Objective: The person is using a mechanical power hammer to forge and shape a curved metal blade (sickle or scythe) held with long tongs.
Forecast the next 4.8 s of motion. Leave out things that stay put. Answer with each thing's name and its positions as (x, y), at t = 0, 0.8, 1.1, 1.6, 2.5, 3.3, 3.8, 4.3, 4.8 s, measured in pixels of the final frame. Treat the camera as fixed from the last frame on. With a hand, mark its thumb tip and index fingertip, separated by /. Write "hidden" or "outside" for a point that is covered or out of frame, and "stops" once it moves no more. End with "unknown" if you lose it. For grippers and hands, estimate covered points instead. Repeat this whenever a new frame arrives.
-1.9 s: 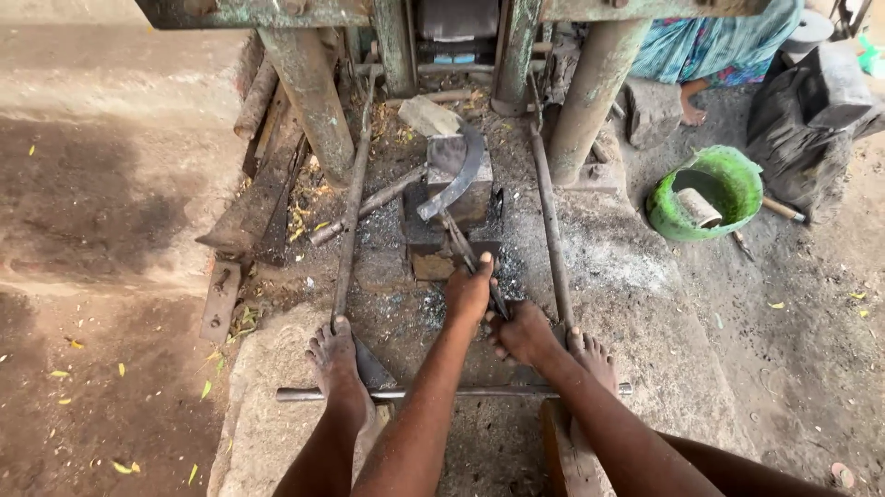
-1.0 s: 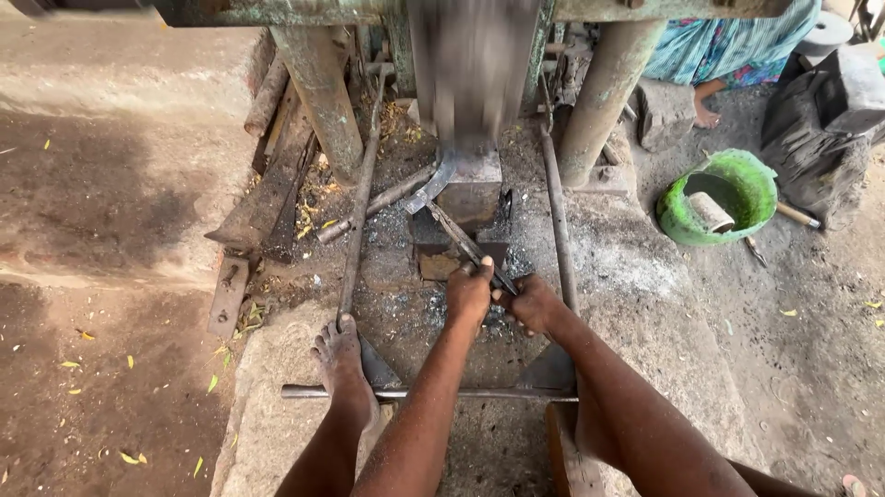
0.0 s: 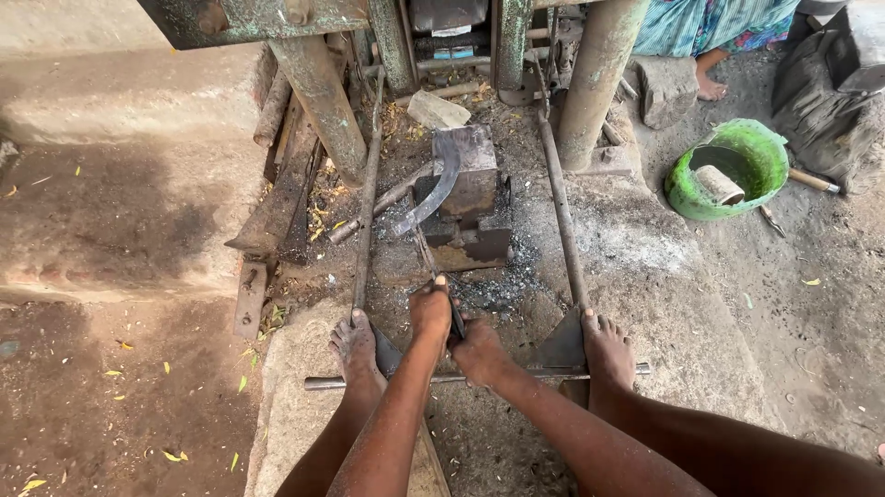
long metal tongs: (437, 280) (452, 259) (459, 251) (463, 239) (455, 232) (462, 245) (473, 240) (463, 248) (470, 236)
curved dark sickle blade: (444, 184) (461, 170) (464, 164) (458, 162) (447, 153) (459, 162) (473, 154) (457, 167) (465, 155)
left hand: (442, 276)/(448, 288) (458, 263)/(464, 273) (467, 250)/(473, 259) (472, 239)/(480, 248) (467, 231)/(475, 242) (473, 242)/(480, 253) (481, 241)/(488, 253) (472, 247)/(479, 255) (479, 231)/(485, 242)
right hand: (452, 337)/(454, 347) (464, 321)/(465, 326) (472, 312)/(474, 324) (480, 299)/(484, 311) (479, 290)/(484, 303) (481, 304)/(485, 318) (486, 305)/(491, 319) (478, 308)/(483, 323) (483, 290)/(488, 300)

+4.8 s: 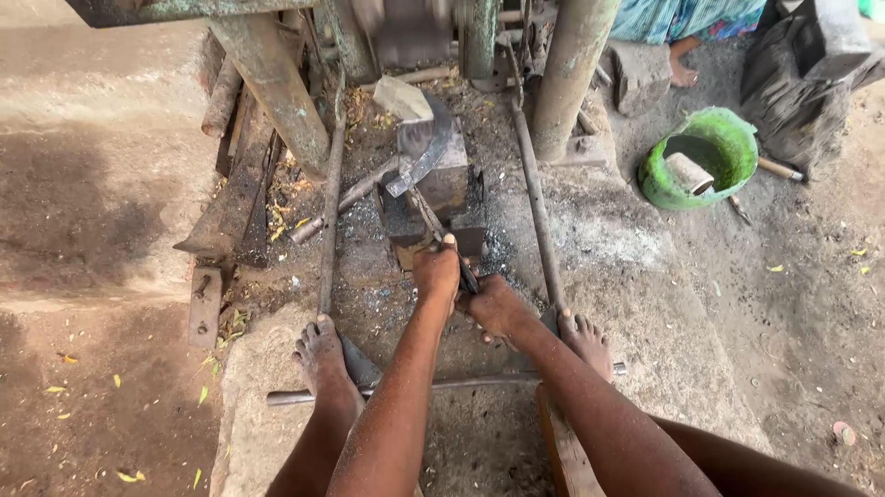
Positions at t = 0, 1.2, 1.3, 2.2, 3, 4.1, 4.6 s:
long metal tongs: (442, 237) (422, 248) (421, 248) (418, 258) (404, 276) (415, 261) (424, 250)
curved dark sickle blade: (434, 149) (421, 155) (415, 161) (430, 160) (433, 172) (434, 163) (435, 157)
left hand: (451, 231)/(458, 242) (430, 244)/(434, 252) (429, 245)/(435, 255) (425, 257)/(432, 270) (411, 278)/(414, 289) (425, 258)/(428, 272) (432, 251)/(437, 264)
right hand: (458, 295)/(463, 306) (437, 313)/(444, 327) (435, 315)/(441, 329) (425, 325)/(427, 332) (406, 346)/(410, 352) (426, 326)/(428, 335) (435, 319)/(439, 332)

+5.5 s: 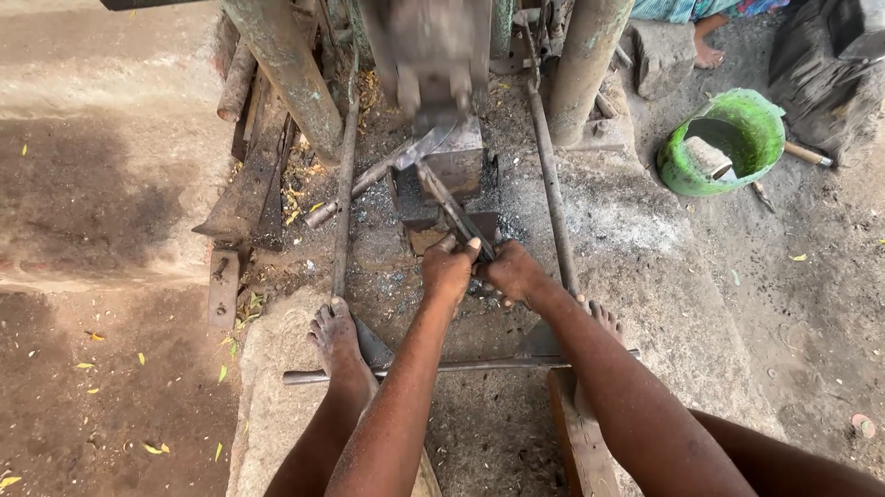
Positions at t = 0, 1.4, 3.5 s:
long metal tongs: (456, 217) (450, 243) (620, 250)
curved dark sickle blade: (433, 141) (442, 148) (625, 166)
left hand: (477, 244)/(477, 243) (461, 252)/(462, 262) (354, 365)/(358, 343)
right hand: (476, 274)/(483, 283) (464, 310)/(473, 321) (626, 263)/(621, 271)

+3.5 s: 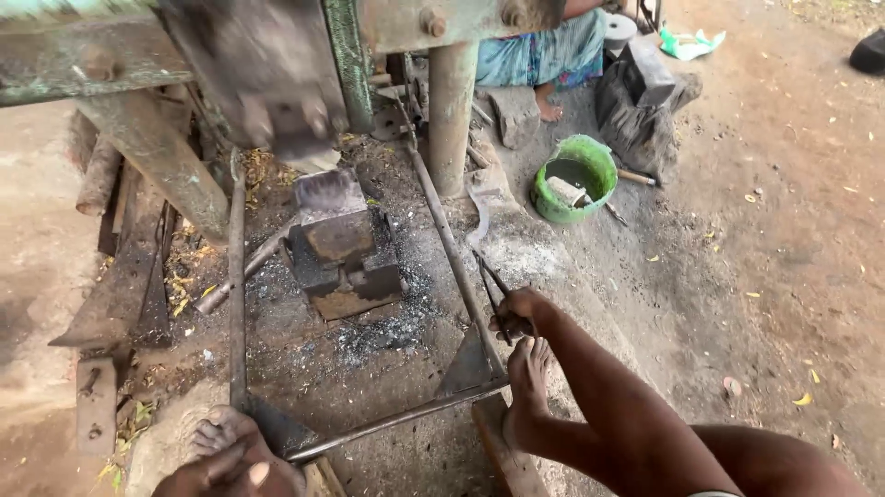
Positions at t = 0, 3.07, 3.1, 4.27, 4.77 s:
left hand: (245, 471)/(248, 445) (245, 424)/(245, 392) (244, 426)/(241, 391) (252, 423)/(240, 375) (258, 450)/(241, 388)

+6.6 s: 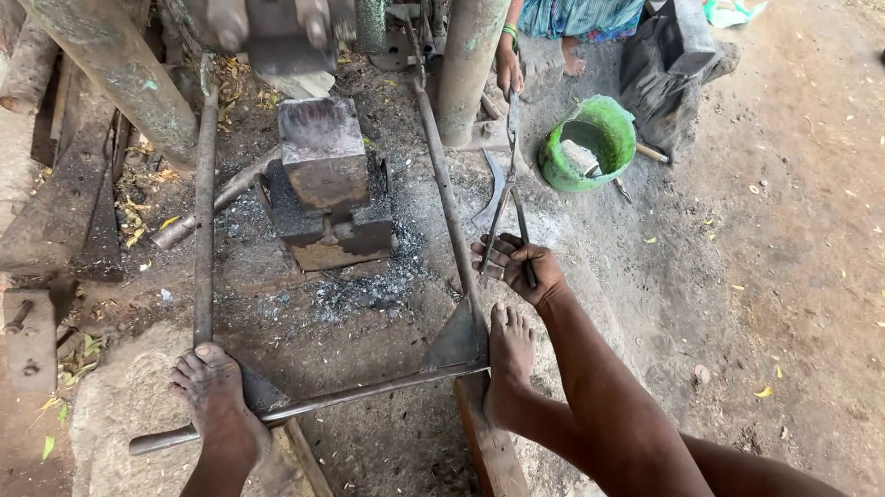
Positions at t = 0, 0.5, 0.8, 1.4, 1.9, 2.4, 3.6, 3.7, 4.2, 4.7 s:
long metal tongs: (507, 221) (502, 233) (463, 248) (390, 231) (397, 238) (408, 223) hidden hidden hidden (387, 232)
curved red-hot sickle blade: (513, 138) (499, 140) (436, 175) (303, 174) (314, 163) (335, 163) hidden hidden hidden (309, 123)
left hand: (213, 393)/(206, 364) (203, 415)/(208, 353) (201, 403)/(212, 343) (238, 479)/(232, 475) outside outside (318, 290)/(307, 279) (246, 327)/(233, 303) (213, 350)/(199, 308) (406, 253)/(408, 260)
right hand: (515, 254)/(494, 234) (502, 244)/(485, 244) (478, 293)/(471, 292) (426, 279)/(422, 275) (428, 280)/(426, 280) (430, 267)/(456, 263) (412, 228)/(408, 224) (370, 209)/(366, 205) (317, 230)/(316, 228) (386, 269)/(385, 275)

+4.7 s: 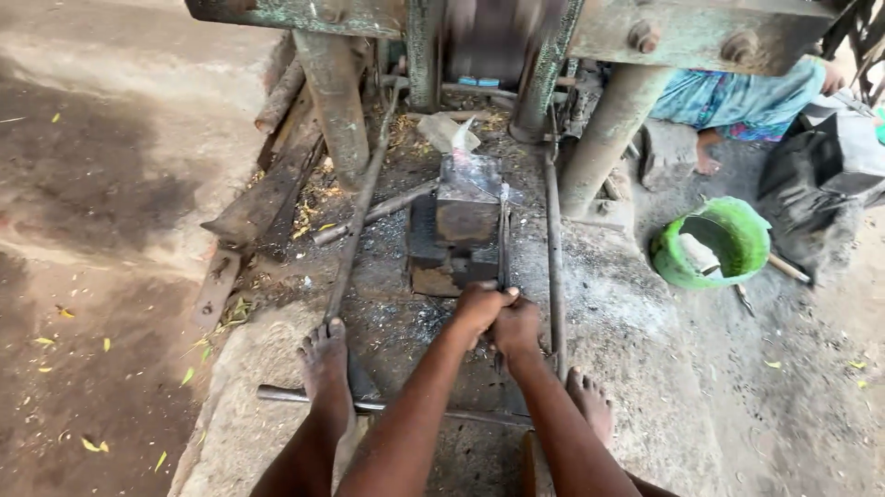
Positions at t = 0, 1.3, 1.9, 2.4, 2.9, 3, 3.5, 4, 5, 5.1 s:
long metal tongs: (503, 269) (556, 275) (552, 286) (542, 280) (518, 280) (516, 276) (508, 267) (517, 277) (532, 281) (533, 286)
curved red-hot sickle blade: (466, 168) (488, 191) (466, 202) (463, 198) (456, 190) (458, 188) (458, 180) (463, 187) (464, 196) (464, 202)
left hand: (517, 291)/(516, 298) (586, 320)/(586, 325) (590, 322)/(587, 328) (569, 313)/(571, 321) (536, 307)/(539, 316) (531, 307)/(534, 313) (519, 298)/(517, 307) (530, 305)/(529, 319) (554, 310)/(555, 324) (557, 312)/(558, 325)
right hand: (494, 301)/(492, 306) (559, 333)/(561, 348) (569, 342)/(570, 353) (550, 335)/(553, 348) (514, 322)/(515, 339) (512, 318)/(512, 334) (500, 308)/(498, 325) (512, 319)/(509, 335) (533, 328)/(539, 346) (536, 330)/(542, 349)

